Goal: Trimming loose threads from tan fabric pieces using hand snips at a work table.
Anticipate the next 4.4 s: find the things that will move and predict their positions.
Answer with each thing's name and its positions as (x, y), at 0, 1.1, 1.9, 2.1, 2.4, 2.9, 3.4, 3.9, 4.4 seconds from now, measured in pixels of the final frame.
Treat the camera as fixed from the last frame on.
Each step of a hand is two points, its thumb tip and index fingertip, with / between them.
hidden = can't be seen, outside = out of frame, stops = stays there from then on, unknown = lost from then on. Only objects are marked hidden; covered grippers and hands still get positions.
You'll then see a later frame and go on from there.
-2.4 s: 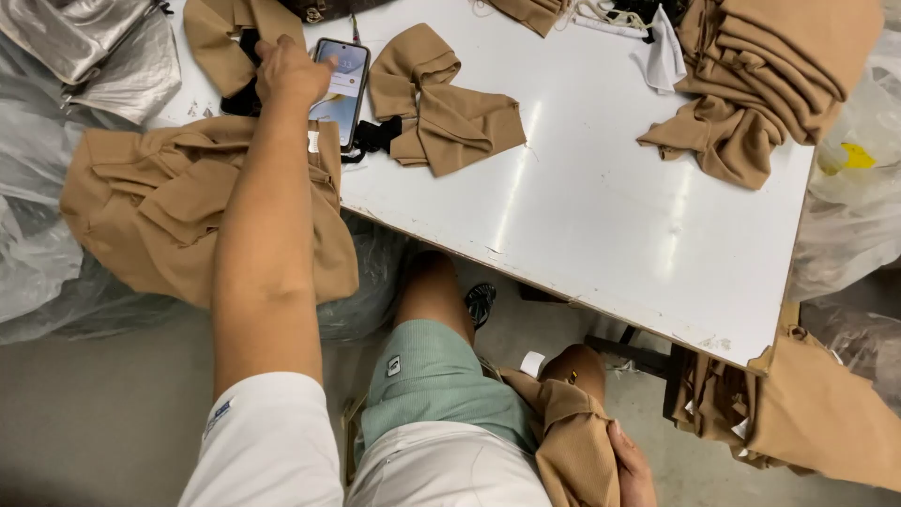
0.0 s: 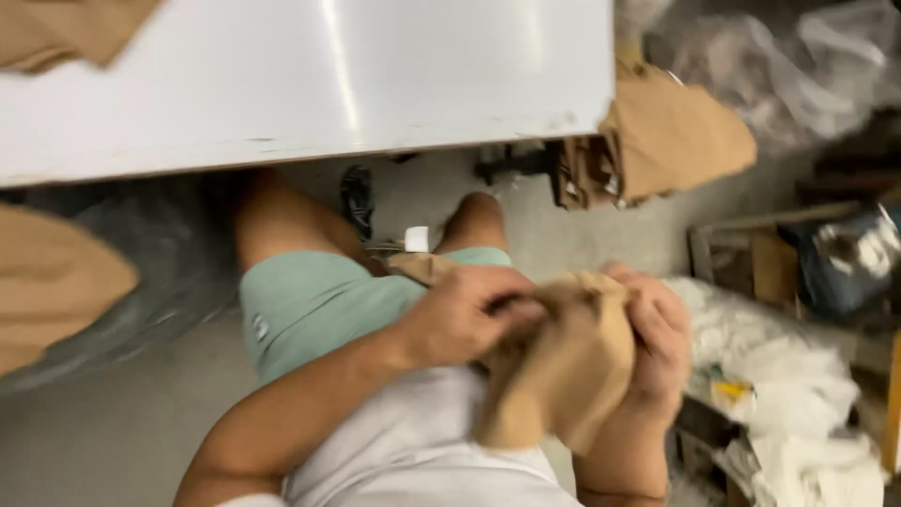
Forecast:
tan fabric piece: (560, 359) (547, 329) (547, 320) (536, 316) (535, 315) (524, 328) (507, 315) (513, 315) (536, 311)
blue-handled thread snips: (504, 303) (525, 285) (513, 272) (510, 269) (500, 276) (515, 268) (421, 205) (239, 171) (357, 226)
left hand: (538, 317)/(544, 308) (570, 301)/(559, 276) (557, 272)/(538, 248) (540, 274)/(533, 275) (532, 282)/(525, 277) (535, 286)/(525, 293) (450, 190)/(429, 205) (266, 138)/(261, 167) (546, 317)/(546, 276)
right hand: (640, 302)/(616, 292) (573, 329)/(568, 322) (583, 310)/(565, 309) (579, 303)/(565, 303) (565, 302)/(553, 297) (544, 323)/(539, 313) (564, 309)/(554, 310) (583, 298)/(568, 299) (570, 295)/(554, 294)

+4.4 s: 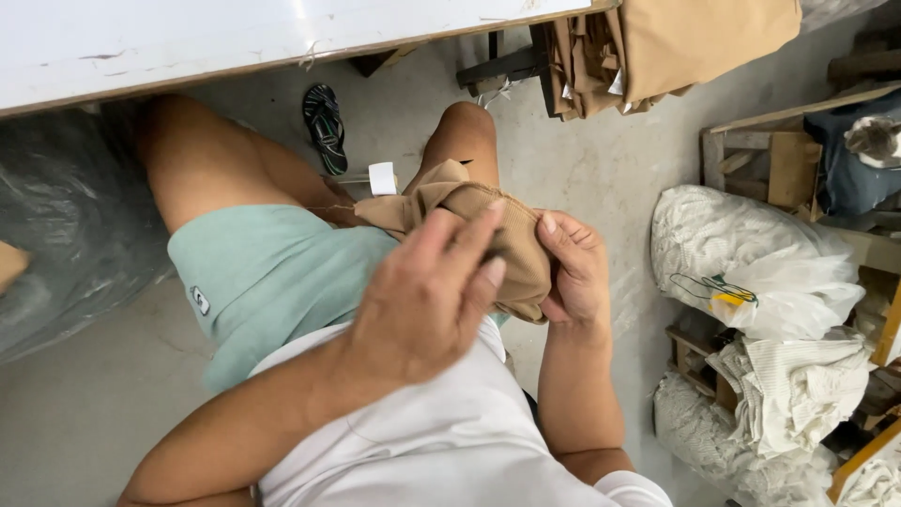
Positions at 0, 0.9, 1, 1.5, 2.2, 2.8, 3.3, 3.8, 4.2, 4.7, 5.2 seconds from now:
tan fabric piece: (504, 242) (455, 215) (454, 215) (452, 214) (451, 213) (450, 217) (446, 216) (448, 211) (481, 256) (469, 251) (476, 283)
blue-handled thread snips: (233, 163) (506, 250) (505, 250) (503, 249) (502, 248) (504, 262) (508, 270) (500, 266) (479, 246) (401, 201) (474, 249)
left hand: (499, 267)/(503, 206) (507, 267)/(499, 219) (507, 266)/(498, 219) (506, 265)/(496, 218) (504, 264)/(494, 217) (511, 273)/(501, 222) (511, 282)/(507, 230) (499, 277)/(497, 225) (481, 259)/(484, 213) (431, 210)/(421, 163) (498, 257)/(487, 254)
right hand: (544, 220)/(524, 219) (531, 232)/(509, 230) (531, 232)/(509, 230) (530, 232)/(510, 233) (526, 232)/(510, 245) (508, 249)/(506, 240) (508, 247)/(499, 240) (507, 252)/(500, 247) (518, 259)/(514, 243) (534, 243)/(532, 238) (513, 266)/(505, 264)

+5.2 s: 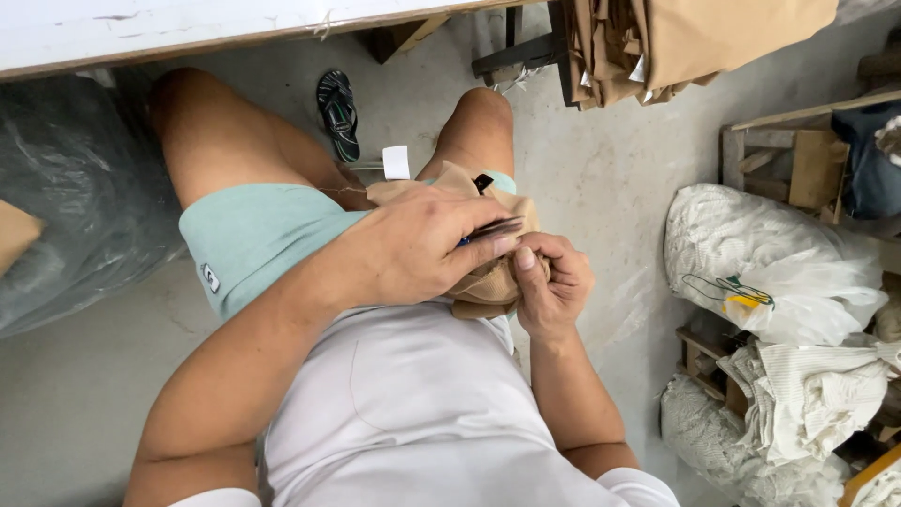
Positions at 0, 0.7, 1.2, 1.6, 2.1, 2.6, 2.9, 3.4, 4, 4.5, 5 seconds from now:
tan fabric piece: (487, 268) (483, 247) (484, 262) (481, 260) (485, 242) (498, 250) (495, 229) (483, 213) (483, 204) (468, 199) (496, 222)
blue-handled thread snips: (486, 231) (470, 199) (476, 230) (470, 233) (386, 217) (408, 198) (445, 228) (478, 270) (476, 252) (484, 260) (447, 226)
left hand: (510, 240)/(499, 238) (486, 203)/(470, 216) (502, 245)/(482, 222) (480, 236)/(471, 233) (445, 213)/(445, 238) (455, 192)/(459, 221) (443, 222)/(453, 218) (501, 269)/(457, 275) (511, 252)/(474, 266) (512, 266)/(485, 282) (481, 238)/(448, 259)
right hand: (525, 252)/(517, 251) (486, 255)/(487, 264) (495, 247)/(483, 250) (489, 247)/(476, 233) (517, 262)/(503, 246) (539, 263)/(524, 267) (537, 257)/(534, 260) (527, 225)/(547, 203) (535, 256)/(538, 257) (492, 238)/(501, 231) (572, 250)/(562, 231)

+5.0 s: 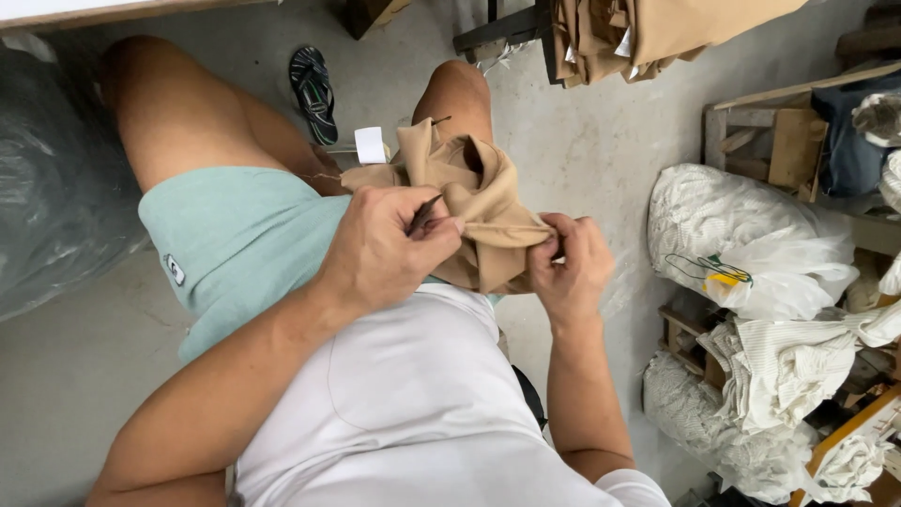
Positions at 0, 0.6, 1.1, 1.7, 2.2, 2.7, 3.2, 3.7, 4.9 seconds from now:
tan fabric piece: (476, 208) (493, 195) (494, 223) (496, 219) (500, 191) (494, 170) (499, 186) (501, 184) (497, 206)
blue-handled thread snips: (422, 215) (346, 116) (502, 149) (481, 127) (471, 205) (470, 208) (453, 188) (423, 182) (403, 227)
left hand: (459, 227)/(425, 251) (338, 130)/(349, 52) (520, 159)/(525, 138) (499, 142)/(470, 142) (490, 213)/(459, 225) (493, 210)/(475, 222) (485, 201)/(481, 226) (467, 177)/(472, 210) (387, 190)/(401, 198)
right hand: (555, 235)/(545, 216) (584, 253)/(561, 250) (557, 276)/(538, 280) (573, 263)/(555, 258) (576, 168)/(595, 149) (469, 220)/(478, 210) (485, 247)/(485, 233) (517, 239)/(508, 216) (535, 276)/(525, 262)

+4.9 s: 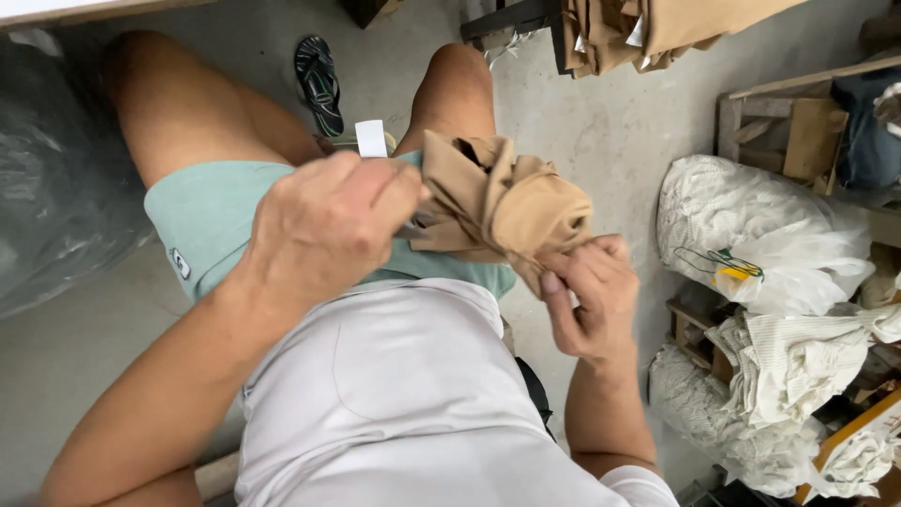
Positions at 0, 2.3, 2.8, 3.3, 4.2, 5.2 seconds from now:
tan fabric piece: (504, 204) (494, 196) (494, 191) (489, 199) (528, 203) (500, 195)
blue-handled thread snips: (408, 225) (496, 231) (494, 228) (497, 237) (460, 159) (475, 292)
left hand: (392, 189)/(407, 196) (539, 236)/(513, 263) (536, 236)/(510, 263) (542, 244)/(514, 271) (522, 157)/(525, 194) (448, 271)/(452, 281)

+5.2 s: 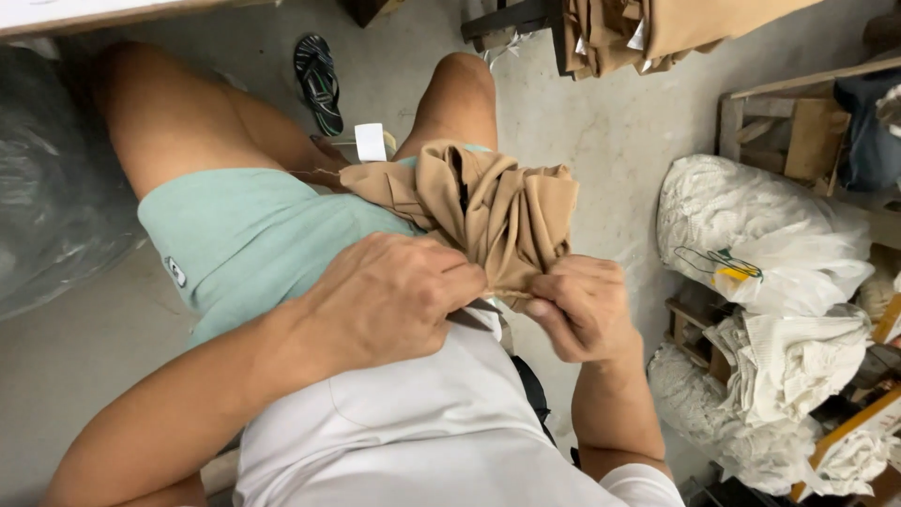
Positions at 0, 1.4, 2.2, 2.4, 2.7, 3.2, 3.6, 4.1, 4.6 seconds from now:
tan fabric piece: (496, 214) (491, 221) (487, 214) (492, 215) (494, 216) (495, 211) (492, 209) (497, 226) (500, 238)
blue-handled thread snips: (470, 313) (349, 135) (354, 131) (312, 94) (315, 76) (451, 224) (454, 211) (434, 197) (432, 170)
left hand: (443, 292)/(447, 301) (355, 143)/(359, 124) (368, 150)/(347, 136) (317, 107)/(312, 109) (330, 90)/(306, 80) (464, 238)/(457, 238) (475, 219)/(495, 208) (468, 198)/(471, 199) (448, 173)/(447, 155)
right hand: (537, 304)/(524, 295) (529, 329)/(519, 306) (527, 269)/(540, 237) (532, 276)/(531, 260) (545, 284)/(546, 265) (512, 263)/(521, 239) (512, 234)/(514, 234) (539, 270)/(538, 249) (581, 234)/(561, 235)

